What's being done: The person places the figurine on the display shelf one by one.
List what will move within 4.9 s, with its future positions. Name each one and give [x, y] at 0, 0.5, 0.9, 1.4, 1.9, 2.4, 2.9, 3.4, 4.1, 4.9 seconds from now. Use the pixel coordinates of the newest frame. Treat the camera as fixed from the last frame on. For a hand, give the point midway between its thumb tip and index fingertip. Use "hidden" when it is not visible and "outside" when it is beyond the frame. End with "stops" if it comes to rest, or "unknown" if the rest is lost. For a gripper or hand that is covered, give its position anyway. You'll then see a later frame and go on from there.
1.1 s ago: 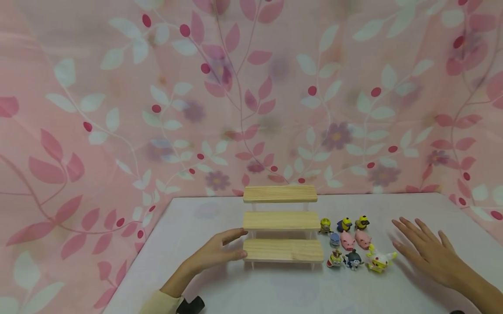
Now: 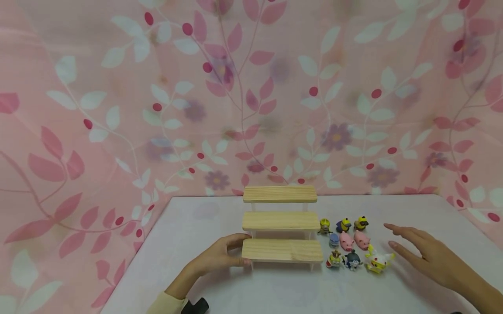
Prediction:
white and yellow long-eared figurine: [378, 262] [378, 262] [378, 262] [377, 262] [379, 261] [378, 256] [349, 248] [317, 245] [283, 242] [256, 243]
right hand: [387, 236] [379, 252] [377, 264] [378, 266] [378, 266] [375, 260] [347, 253] [316, 250] [280, 247] [252, 245]

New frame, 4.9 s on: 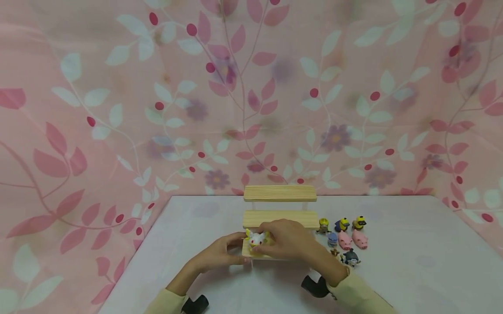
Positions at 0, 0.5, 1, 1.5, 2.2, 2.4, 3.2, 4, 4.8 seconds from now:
right hand: [252, 243] [251, 244] [260, 240] [275, 241] [306, 245] [315, 247] [342, 257] [350, 263] [353, 265]

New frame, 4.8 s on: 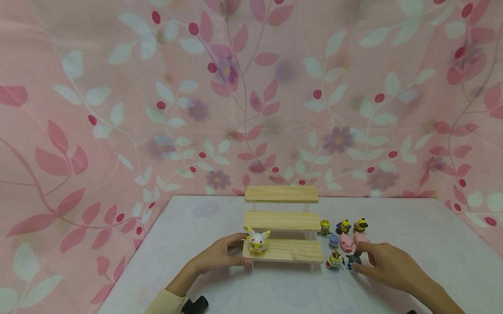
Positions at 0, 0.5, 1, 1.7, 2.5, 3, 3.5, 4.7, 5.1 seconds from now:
dark gray hooded figurine: [354, 260] [359, 259] [358, 257] [343, 249] [309, 242] [289, 244] [283, 245] stops
right hand: [354, 268] [359, 266] [358, 262] [341, 254] [310, 245] [289, 245] [281, 247] [296, 246] [305, 248]

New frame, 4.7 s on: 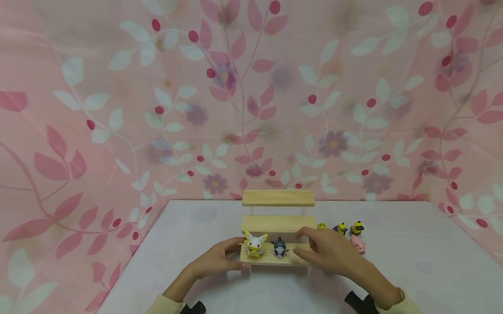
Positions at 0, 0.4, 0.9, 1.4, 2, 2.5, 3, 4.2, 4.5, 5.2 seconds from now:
red, yellow and gray crowned figurine: [330, 264] [330, 264] [330, 264] [330, 264] [330, 262] [330, 262] [331, 262] [326, 251] [321, 249] [306, 248]
right hand: [293, 248] [302, 251] [315, 256] [324, 260] [328, 261] [330, 263] [331, 263] [327, 250] [322, 248] [305, 247]

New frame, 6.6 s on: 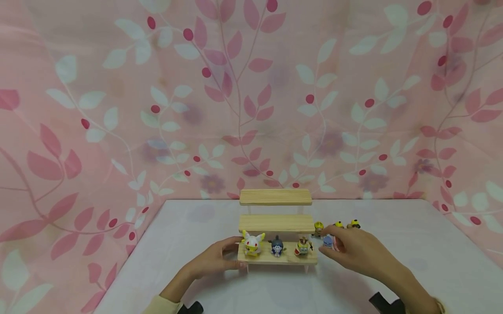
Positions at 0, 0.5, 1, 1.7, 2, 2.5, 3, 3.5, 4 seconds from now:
small blue figurine: [328, 242] [328, 242] [328, 242] [328, 241] [329, 241] [329, 242] [331, 244] [329, 239] [315, 232]
right hand: [318, 246] [324, 246] [325, 245] [326, 245] [327, 246] [328, 248] [329, 250] [327, 244] [313, 237]

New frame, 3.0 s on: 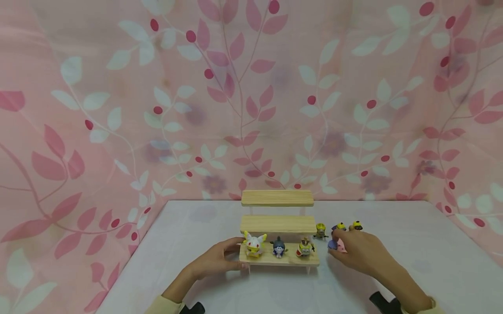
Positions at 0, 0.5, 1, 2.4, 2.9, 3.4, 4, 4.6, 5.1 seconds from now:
small blue figurine: [332, 245] [331, 240] [317, 233] [260, 217] [253, 218] stops
right hand: [330, 251] [329, 245] [315, 238] [258, 224] [251, 224] [251, 223] [258, 223] [271, 231] [288, 238]

